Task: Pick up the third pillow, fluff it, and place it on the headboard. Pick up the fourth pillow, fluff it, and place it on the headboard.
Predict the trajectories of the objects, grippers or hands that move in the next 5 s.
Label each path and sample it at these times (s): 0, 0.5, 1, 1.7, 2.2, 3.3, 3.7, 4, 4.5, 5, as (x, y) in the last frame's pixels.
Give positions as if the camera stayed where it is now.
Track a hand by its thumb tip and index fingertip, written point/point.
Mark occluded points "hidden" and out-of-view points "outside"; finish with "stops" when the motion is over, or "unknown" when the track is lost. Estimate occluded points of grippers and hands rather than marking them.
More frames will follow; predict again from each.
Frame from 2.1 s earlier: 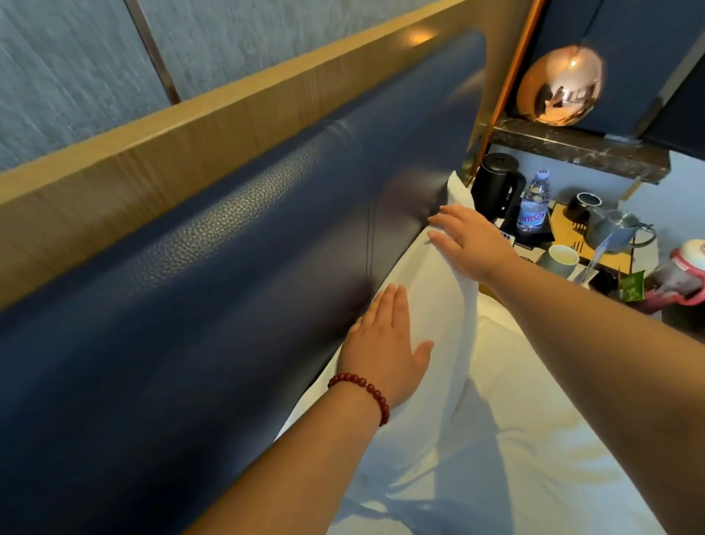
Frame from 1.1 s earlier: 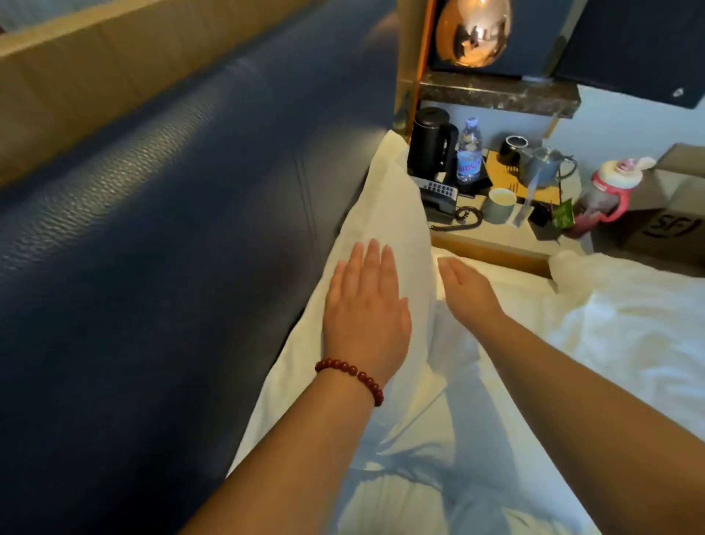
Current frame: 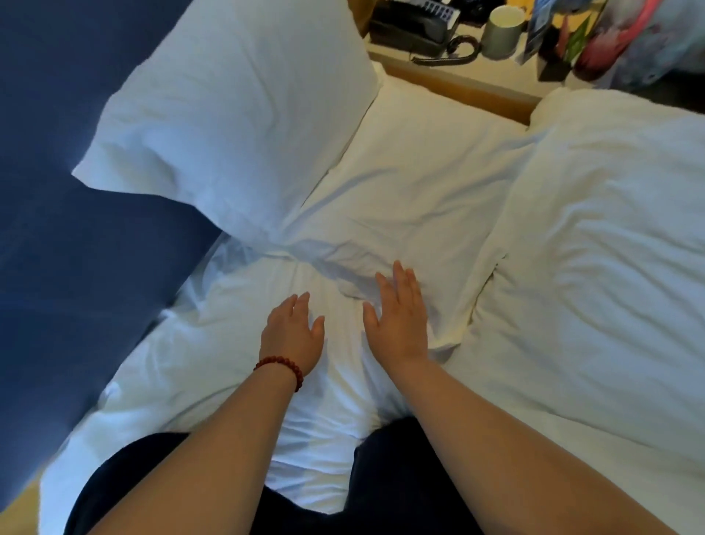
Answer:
white pillow: (633, 480) (633, 480) (633, 480) (633, 480) (633, 480) (633, 480) outside outside outside outside
left hand: (318, 314)/(302, 291) (237, 392)/(223, 363) (156, 480)/(157, 434) (140, 496)/(155, 439) outside/(157, 520) outside outside outside outside outside
right hand: (370, 304)/(379, 279) (301, 365)/(328, 332) (222, 433)/(265, 397) (196, 461)/(241, 424) outside outside outside outside outside outside

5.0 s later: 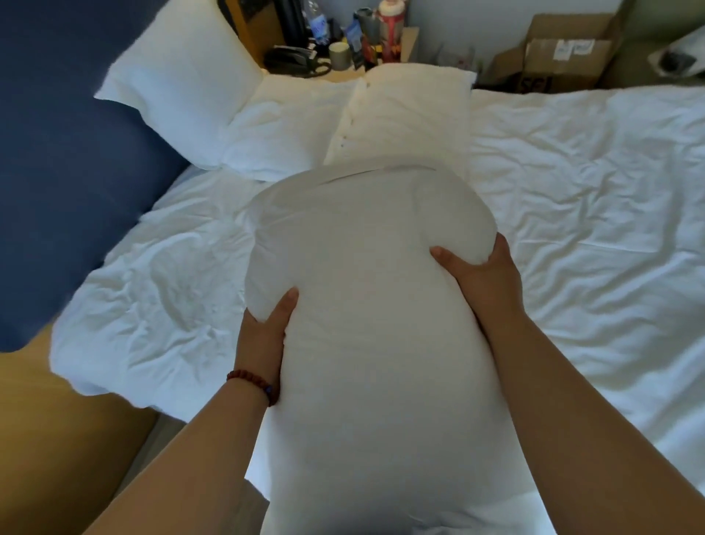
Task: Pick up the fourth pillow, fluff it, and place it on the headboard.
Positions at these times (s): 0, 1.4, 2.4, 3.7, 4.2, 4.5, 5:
white pillow: (383, 342) (253, 270) (307, 279) (131, 208) (125, 233) (145, 235) (165, 252)
left hand: (296, 289)/(285, 278) (152, 203)/(175, 196) (192, 210)/(214, 232) (10, 206)/outside (68, 220)/(28, 197) (119, 199)/(109, 177) (140, 219)/(137, 201)
right hand: (433, 245)/(478, 229) (118, 172)/(183, 163) (283, 199)/(322, 208) (103, 135)/(125, 125) (96, 207)/(106, 173) (150, 205)/(167, 182) (172, 213)/(186, 192)

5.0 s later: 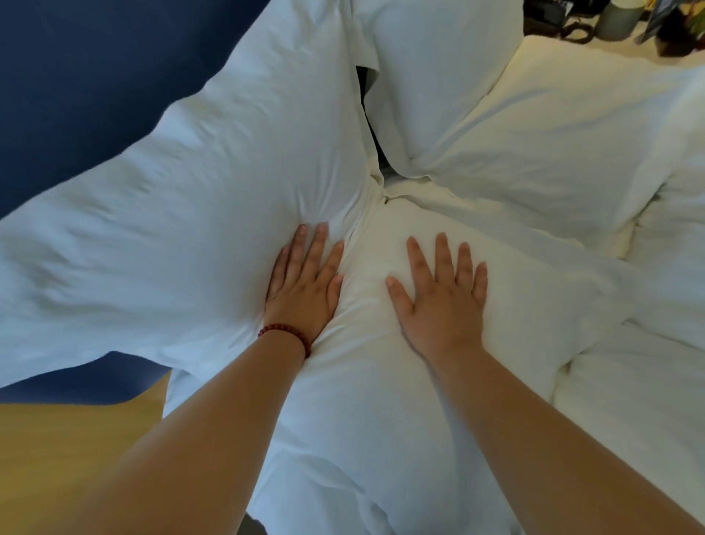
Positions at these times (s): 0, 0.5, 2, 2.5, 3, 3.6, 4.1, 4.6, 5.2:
white pillow: (314, 276) (313, 270) (306, 297) (310, 294) (323, 285) (327, 300) (313, 295) (313, 295) (320, 268)
left hand: (337, 275)/(334, 236) (422, 360)/(411, 307) (369, 505)/(373, 519) (332, 500)/(337, 492) (247, 436)/(251, 437) (191, 399)/(195, 394) (238, 404)/(250, 402) (374, 226)/(388, 224) (396, 159)/(390, 152)
right hand: (393, 280)/(415, 239) (528, 382)/(566, 375) outside outside (343, 506)/(345, 495) (300, 483)/(295, 479) (326, 427)/(318, 417) (483, 266)/(476, 262) (424, 200)/(429, 193)

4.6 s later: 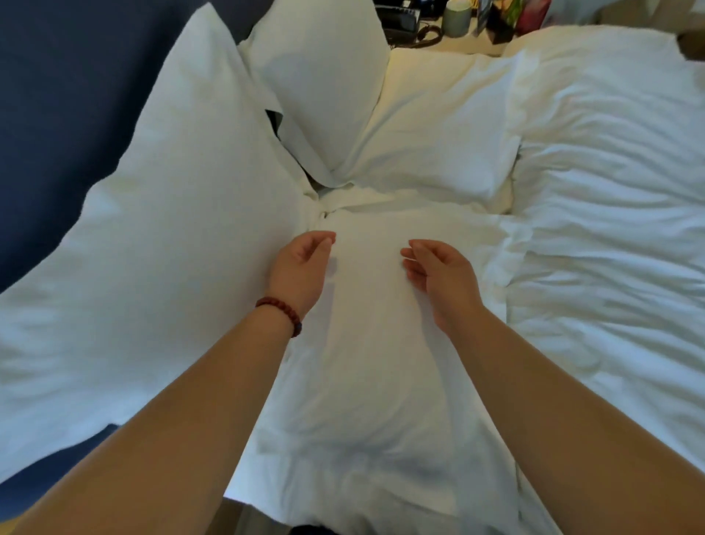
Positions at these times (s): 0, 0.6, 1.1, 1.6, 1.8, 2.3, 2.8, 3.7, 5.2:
white pillow: (286, 309) (284, 287) (279, 288) (281, 287) (277, 286) (271, 286) (277, 293) (277, 312) (257, 317)
left hand: (325, 240)/(336, 235) (322, 179)/(315, 174) (305, 177)/(298, 176) (297, 163)/(289, 167) (297, 155)/(291, 162) (340, 221)/(323, 207) (345, 243)/(325, 226) (318, 345)/(299, 318) outside/(9, 449)
right hand: (414, 246)/(409, 245) (354, 205)/(357, 199) (358, 199)/(363, 206) (388, 204)/(403, 215) (395, 198)/(410, 210) (379, 229)/(397, 215) (379, 267)/(400, 239) (346, 331)/(360, 292) (30, 319)/(50, 304)

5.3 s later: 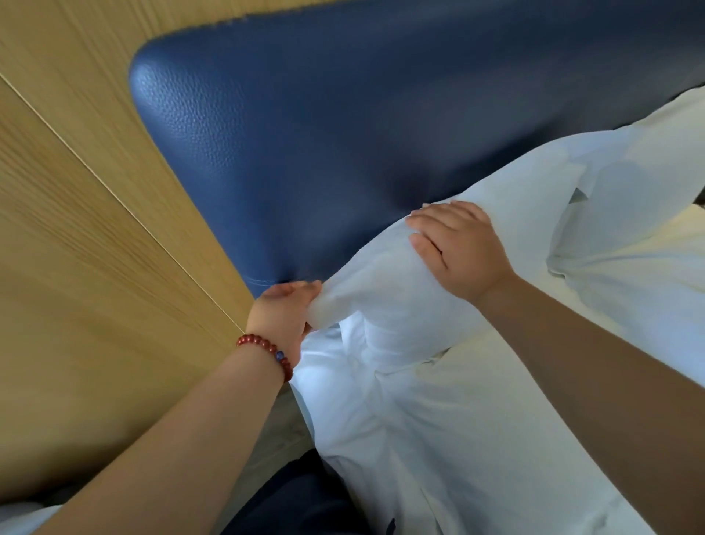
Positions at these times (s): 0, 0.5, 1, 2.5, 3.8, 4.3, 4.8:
white pillow: (457, 320) (466, 324) (485, 307) (485, 299) (476, 308) (465, 326) (484, 347)
left hand: (318, 278)/(317, 284) (402, 245)/(405, 228) (474, 219)/(465, 188) (545, 203)/(547, 164) (458, 242)/(435, 213) (392, 273)/(371, 245) (319, 405)/(304, 370)
right hand: (420, 229)/(413, 220) (422, 252)/(415, 227) (475, 221)/(467, 199) (590, 153)/(591, 167) (563, 183)/(561, 172) (525, 232)/(543, 214) (430, 345)/(460, 305)

